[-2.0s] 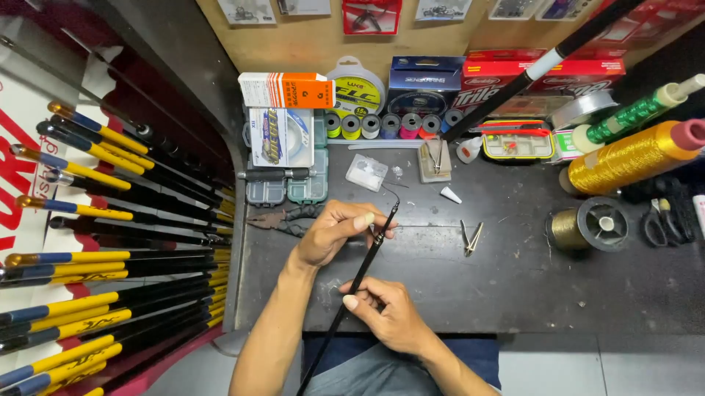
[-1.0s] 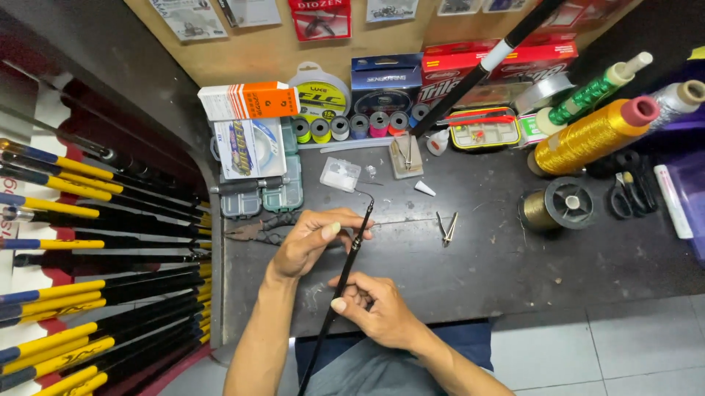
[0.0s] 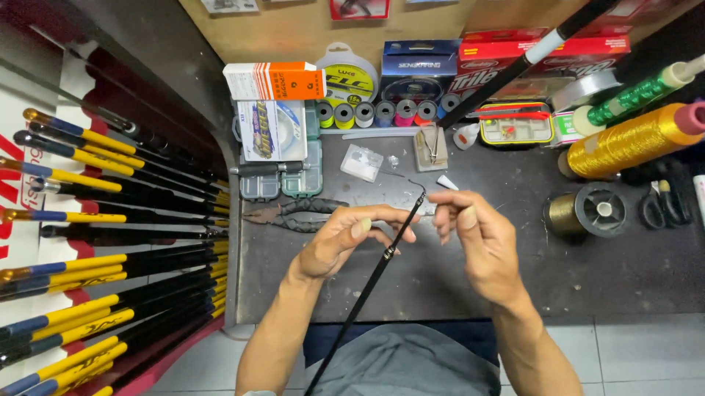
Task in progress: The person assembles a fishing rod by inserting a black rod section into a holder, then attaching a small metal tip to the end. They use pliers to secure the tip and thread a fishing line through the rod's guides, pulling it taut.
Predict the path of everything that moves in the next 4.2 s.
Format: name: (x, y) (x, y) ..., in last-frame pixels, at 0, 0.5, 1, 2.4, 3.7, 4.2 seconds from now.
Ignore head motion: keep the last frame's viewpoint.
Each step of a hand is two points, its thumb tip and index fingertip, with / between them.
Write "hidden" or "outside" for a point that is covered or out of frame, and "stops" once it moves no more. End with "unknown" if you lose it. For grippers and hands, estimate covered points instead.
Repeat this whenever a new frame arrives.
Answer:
black telescopic fishing rod: (367, 290) (366, 296) (370, 298) (403, 269) (406, 278) (412, 277)
left hand: (365, 224)/(411, 218) (360, 224)/(416, 222) (367, 217)/(420, 213) (412, 279)/(417, 248) (420, 288)/(422, 256) (427, 288)/(425, 257)
right hand: (468, 210)/(432, 197) (433, 188)/(420, 189) (423, 219)/(415, 210) (447, 215)/(433, 216) (444, 233)/(430, 233) (447, 240)/(430, 236)

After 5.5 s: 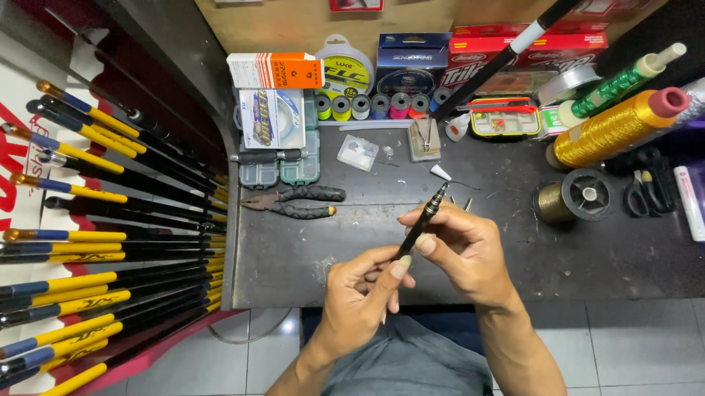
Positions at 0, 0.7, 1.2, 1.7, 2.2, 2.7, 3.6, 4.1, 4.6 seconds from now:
black telescopic fishing rod: (408, 244) (376, 231) (391, 252) (405, 249) (407, 255) (413, 256) (400, 248) (389, 263) (394, 249)
left hand: (401, 267)/(411, 253) (379, 252)/(375, 241) (395, 270)/(382, 260) (391, 274)/(396, 266) (388, 275)/(400, 269) (393, 278)/(408, 271) (377, 265)/(385, 249) unknown
right hand: (418, 238)/(406, 223) (433, 229)/(421, 227) (406, 244)/(398, 237) (405, 251)/(395, 239) (449, 223)/(423, 210) (449, 212)/(432, 212) (404, 235)/(406, 239) (412, 209)/(412, 217) (428, 182)/(420, 186)

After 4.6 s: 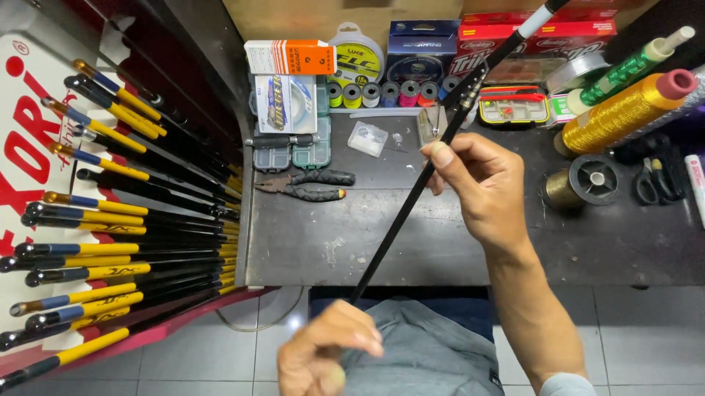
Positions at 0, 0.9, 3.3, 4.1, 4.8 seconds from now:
black telescopic fishing rod: (402, 216) (415, 184) (432, 176) (415, 203) (418, 219)
left hand: (332, 380)/(366, 345) (328, 364)/(328, 349) (333, 350)/(331, 339) (374, 289)/(367, 278) (391, 276)/(392, 257)
right hand: (436, 149)/(428, 155) (488, 32)/(472, 51) outside (442, 158)/(435, 139) (468, 170)/(441, 166)

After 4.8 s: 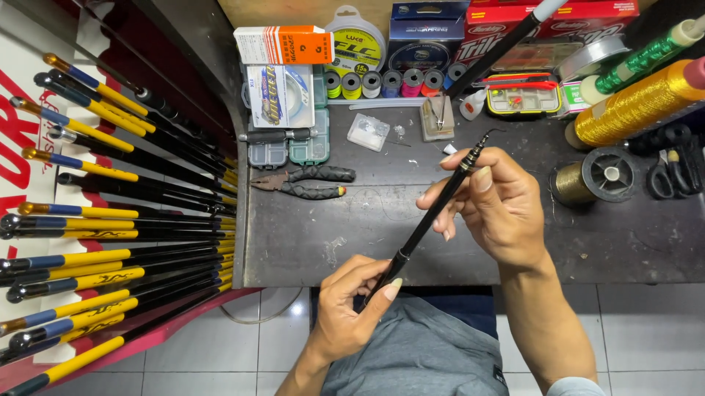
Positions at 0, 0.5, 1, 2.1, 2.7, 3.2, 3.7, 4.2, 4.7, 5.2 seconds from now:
black telescopic fishing rod: (424, 225) (423, 226) (403, 257) (404, 261) (405, 261) (387, 253) (389, 244) (391, 254) (397, 256) (384, 269)
left hand: (395, 285)/(397, 265) (393, 285)/(397, 267) (401, 278)/(406, 257) (408, 277)/(412, 254) (409, 277)/(413, 254) (400, 257)/(391, 238) (401, 253)/(388, 234) (402, 262)/(393, 243) (409, 270)/(381, 225) (367, 323)/(360, 310)
right hand: (480, 175)/(449, 168) (472, 177)/(449, 170) (437, 227)/(421, 217) (435, 236)/(414, 224) (434, 235)/(415, 231) (445, 227)/(430, 217) outside outside/(524, 379) (404, 251)/(390, 243) (406, 236)/(399, 235)

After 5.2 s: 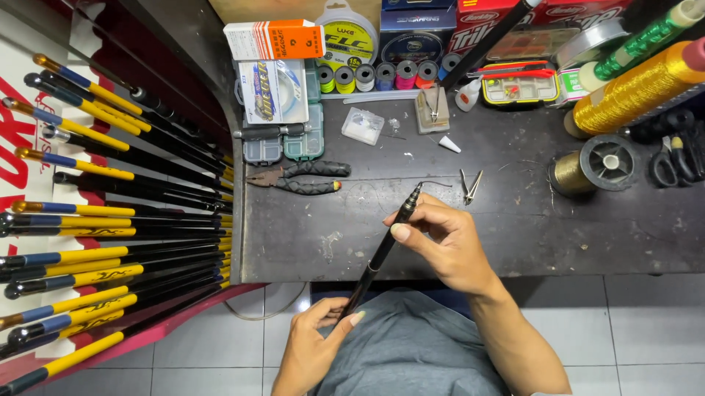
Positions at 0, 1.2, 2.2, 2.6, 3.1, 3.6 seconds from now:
black telescopic fishing rod: (376, 263) (383, 246) (376, 230) (334, 214) (329, 213) (340, 230)
left hand: (361, 318)/(355, 305) (337, 350)/(334, 352) (378, 252)/(380, 234) (337, 236)/(342, 225) (334, 235)/(337, 223) (364, 234)/(358, 204)
right hand: (395, 229)/(388, 229) (414, 181)/(413, 186) (387, 205)/(385, 212) (368, 186)/(368, 177) (364, 177)/(371, 178) (375, 224)/(376, 230)

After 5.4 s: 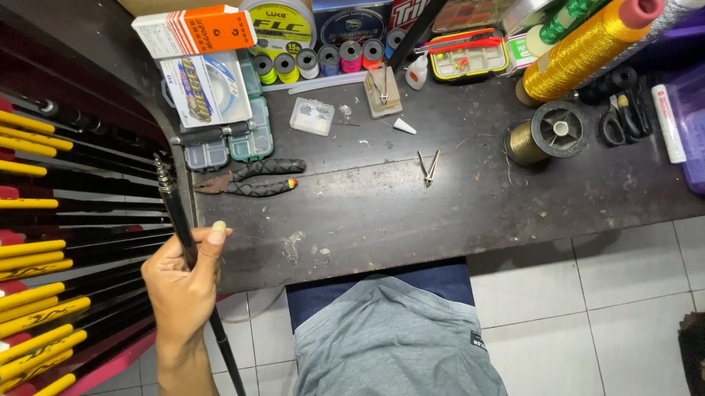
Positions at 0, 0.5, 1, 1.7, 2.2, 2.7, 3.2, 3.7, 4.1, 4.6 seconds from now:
black telescopic fishing rod: (192, 253) (196, 257) (265, 262) (339, 254) (325, 256) (331, 247) (335, 269) (333, 275) (343, 273) (343, 268)
thin fishing line: hidden hidden hidden hidden hidden (425, 207) (368, 251) (365, 242) hidden hidden
left hand: (221, 231)/(230, 235) (226, 232)/(233, 235) (294, 247)/(302, 246) (363, 264)/(373, 268) (354, 257)/(352, 278) (338, 265)/(341, 234) (353, 265)/(344, 233) (355, 266)/(315, 246) (352, 265)/(343, 239) (358, 269)/(351, 228)

